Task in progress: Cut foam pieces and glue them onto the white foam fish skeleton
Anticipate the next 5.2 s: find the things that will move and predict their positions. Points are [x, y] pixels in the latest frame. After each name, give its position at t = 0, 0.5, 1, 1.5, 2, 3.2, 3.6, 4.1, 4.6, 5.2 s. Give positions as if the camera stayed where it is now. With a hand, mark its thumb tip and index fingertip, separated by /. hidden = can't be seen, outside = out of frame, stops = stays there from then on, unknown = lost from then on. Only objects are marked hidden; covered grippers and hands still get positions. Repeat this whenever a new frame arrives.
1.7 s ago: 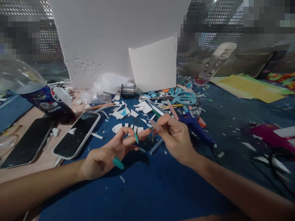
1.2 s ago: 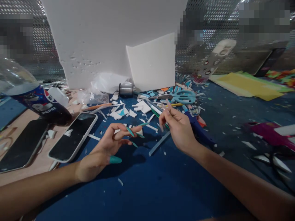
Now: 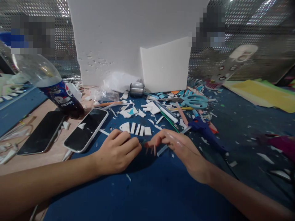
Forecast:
white foam fish skeleton: [136, 129] [136, 129] [136, 129] [137, 136] stops
left hand: [136, 147]/[137, 148] [123, 122]/[127, 124] [130, 133]/[127, 118] [128, 137]/[127, 123] [131, 147]/[132, 124] [131, 144]/[133, 129] stops
right hand: [169, 136]/[154, 147] [154, 140]/[154, 119] [153, 140]/[153, 126] [153, 145]/[153, 131] [150, 146]/[149, 126] [149, 144]/[148, 128] [153, 144]/[152, 127] stops

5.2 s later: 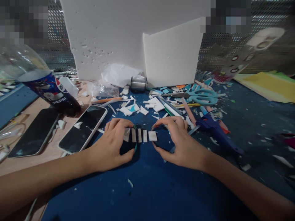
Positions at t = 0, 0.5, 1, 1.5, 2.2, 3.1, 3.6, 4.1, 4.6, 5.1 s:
white foam fish skeleton: [140, 136] [139, 135] [139, 136] [140, 142] stops
white foam piece with teal patch: [131, 109] [131, 109] [131, 109] [131, 109] [131, 109] [131, 109] [131, 109] [131, 99] [132, 93] [127, 170]
green-handled knife: [169, 112] [169, 112] [169, 112] [169, 112] [169, 112] [169, 112] [169, 112] [186, 100] [191, 74] [181, 102]
left hand: [131, 146]/[133, 129] [131, 146]/[131, 126] [130, 147]/[130, 127] [132, 144]/[132, 140] [118, 110]/[116, 116] [132, 98]/[131, 91] [132, 108]/[136, 99] [133, 107]/[133, 98] [135, 102]/[139, 86] [139, 192]/[133, 147]
right hand: [157, 144]/[156, 129] [157, 145]/[156, 127] [163, 133]/[163, 121] [161, 154]/[158, 146] [177, 122]/[180, 118] [177, 117]/[181, 112] [177, 118]/[178, 113] [196, 108]/[188, 108] [177, 89]/[184, 98] [178, 119]/[171, 128]

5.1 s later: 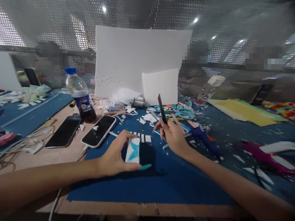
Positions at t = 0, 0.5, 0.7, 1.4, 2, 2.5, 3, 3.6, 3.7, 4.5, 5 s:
white foam piece with teal patch: [133, 151] [137, 161] [137, 150] [134, 146] [135, 149] [136, 150] [136, 151] [136, 148] [134, 146] [135, 149] [135, 149]
green-handled knife: [163, 112] [170, 119] [175, 119] [158, 145] [146, 146] [145, 148] [144, 150] [144, 150] [144, 149] [144, 152] [143, 154]
left hand: [141, 163]/[137, 138] [143, 186]/[145, 150] [142, 171]/[142, 137] [141, 165]/[137, 134] [139, 167]/[141, 133] [140, 167]/[142, 135] [140, 169]/[143, 137] [139, 165]/[141, 135] [139, 163]/[140, 132] [139, 165]/[141, 135] [140, 165]/[142, 136]
right hand: [162, 121]/[159, 128] [170, 126]/[172, 133] [173, 124]/[172, 128] [161, 147]/[159, 153] [153, 150]/[148, 151] [152, 151]/[149, 155] [151, 154]/[148, 157] [151, 153]/[148, 158] [151, 153]/[148, 157] [149, 156]/[148, 160] [149, 158]/[147, 162]

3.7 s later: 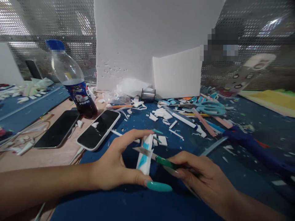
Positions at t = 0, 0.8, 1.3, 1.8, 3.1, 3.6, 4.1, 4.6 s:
white foam piece with teal patch: [145, 156] [147, 160] [146, 160] [155, 166] [155, 167] [156, 177] [151, 165] [150, 162]
green-handled knife: [160, 160] [160, 164] [159, 168] [168, 164] [172, 163] [170, 171] [167, 161] [170, 162]
left hand: [154, 187]/[154, 134] [155, 189]/[155, 138] [156, 191]/[156, 140] [155, 201]/[166, 143] [150, 173]/[155, 153] [153, 183]/[157, 168] [151, 174]/[151, 157] [149, 173]/[151, 154]
right hand: [171, 167]/[165, 171] [169, 171]/[166, 176] [168, 174]/[165, 179] [175, 166]/[176, 177] [182, 168]/[184, 173] [176, 176]/[179, 179] [178, 171]/[180, 175] [181, 172]/[182, 174]

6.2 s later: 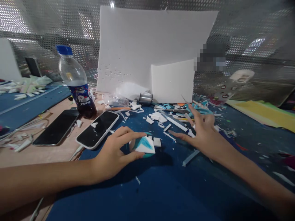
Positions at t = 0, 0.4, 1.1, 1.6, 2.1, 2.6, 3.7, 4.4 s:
white foam piece with teal patch: [146, 145] [145, 144] [147, 153] [147, 157] [147, 157] [148, 159] [147, 162] [148, 164]
green-handled knife: hidden [192, 128] [163, 163] [163, 166] [163, 164] [162, 166] stops
left hand: [142, 151]/[146, 135] [141, 151]/[145, 135] [144, 159]/[149, 142] [145, 161]/[150, 145] [142, 160]/[148, 146] [143, 160]/[148, 148] [142, 164]/[149, 150] [145, 165]/[150, 152]
right hand: [176, 130]/[190, 105] [184, 129]/[178, 129] [166, 157]/[167, 166] [164, 158]/[166, 169] [165, 158]/[168, 170] [162, 158]/[162, 168] [165, 159]/[163, 169] [164, 161]/[161, 169]

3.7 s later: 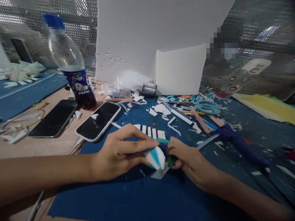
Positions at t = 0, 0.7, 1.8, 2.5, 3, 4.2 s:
green-handled knife: [169, 162] [169, 163] [168, 159] [169, 158] [168, 158] [169, 154]
left hand: [149, 159]/[158, 145] [153, 161]/[159, 147] [152, 155]/[158, 142] [151, 154]/[157, 142] [148, 153]/[156, 143] [154, 158]/[159, 141]

